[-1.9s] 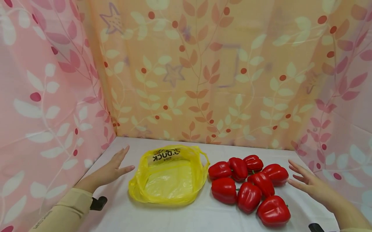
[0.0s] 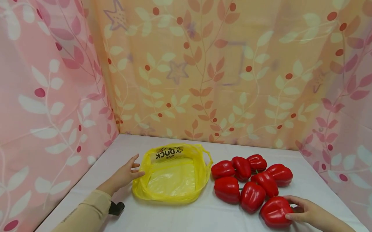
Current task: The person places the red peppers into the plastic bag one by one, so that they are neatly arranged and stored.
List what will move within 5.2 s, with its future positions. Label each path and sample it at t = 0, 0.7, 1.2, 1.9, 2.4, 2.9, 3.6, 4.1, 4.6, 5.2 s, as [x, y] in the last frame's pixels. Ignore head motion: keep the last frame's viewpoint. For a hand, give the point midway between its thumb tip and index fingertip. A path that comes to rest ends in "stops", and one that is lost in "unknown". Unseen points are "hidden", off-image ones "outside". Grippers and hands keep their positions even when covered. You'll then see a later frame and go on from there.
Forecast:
red bell pepper: [277, 212] [278, 212] [278, 214] [277, 214] [277, 212] [282, 210] [282, 209] [283, 208] [284, 197] [265, 179]
right hand: [285, 207] [286, 205] [285, 207] [281, 212] [280, 211] [285, 212] [287, 211] [288, 209] [288, 197] [268, 180]

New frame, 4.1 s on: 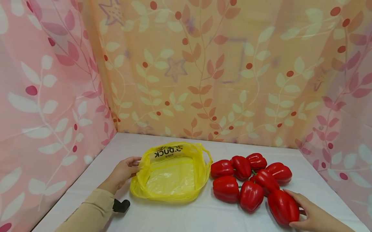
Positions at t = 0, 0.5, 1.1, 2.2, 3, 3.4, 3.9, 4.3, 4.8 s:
red bell pepper: [284, 208] [285, 197] [265, 179] [219, 160] [190, 169] [187, 170] [184, 169] [181, 167] [171, 164]
left hand: [140, 164] [141, 164] [140, 166] [140, 168] [140, 169] [140, 170] [138, 173] stops
right hand: [288, 209] [289, 197] [268, 179] [221, 159] [191, 168] [188, 169] [185, 168] [182, 167] [170, 164]

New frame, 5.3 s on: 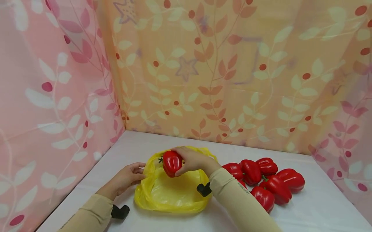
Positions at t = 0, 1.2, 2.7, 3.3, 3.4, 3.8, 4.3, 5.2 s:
red bell pepper: [172, 164] [166, 167] [162, 169] stops
right hand: [171, 163] [166, 167] [165, 169] [163, 169] [163, 168] [165, 167] [169, 166] [194, 155]

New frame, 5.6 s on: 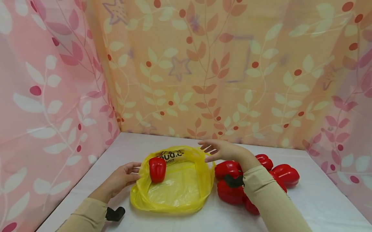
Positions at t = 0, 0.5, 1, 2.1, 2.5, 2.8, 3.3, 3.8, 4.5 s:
right hand: [201, 153] [216, 152] [238, 151] [277, 161] [286, 165] [293, 168] [295, 173] [295, 177] [292, 172]

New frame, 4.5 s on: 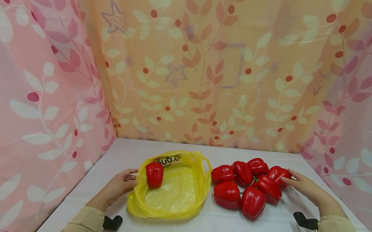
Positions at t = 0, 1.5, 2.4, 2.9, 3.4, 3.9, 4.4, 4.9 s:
red bell pepper: [279, 177] [279, 176] [280, 175] [283, 170] [283, 162] [277, 156] [266, 150] [252, 150]
right hand: [286, 174] [282, 177] [283, 176] [286, 171] [287, 163] [281, 155] [270, 150] [256, 149]

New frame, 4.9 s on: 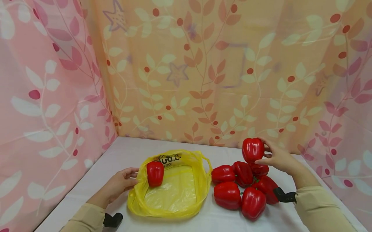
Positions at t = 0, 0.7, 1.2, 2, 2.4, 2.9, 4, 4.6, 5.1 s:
red bell pepper: [253, 150] [236, 147] [227, 145] [216, 145] [209, 145] [198, 149] [179, 159] [174, 164] [173, 168]
right hand: [257, 150] [239, 146] [230, 144] [218, 144] [210, 144] [200, 148] [179, 158] [175, 163] [173, 167]

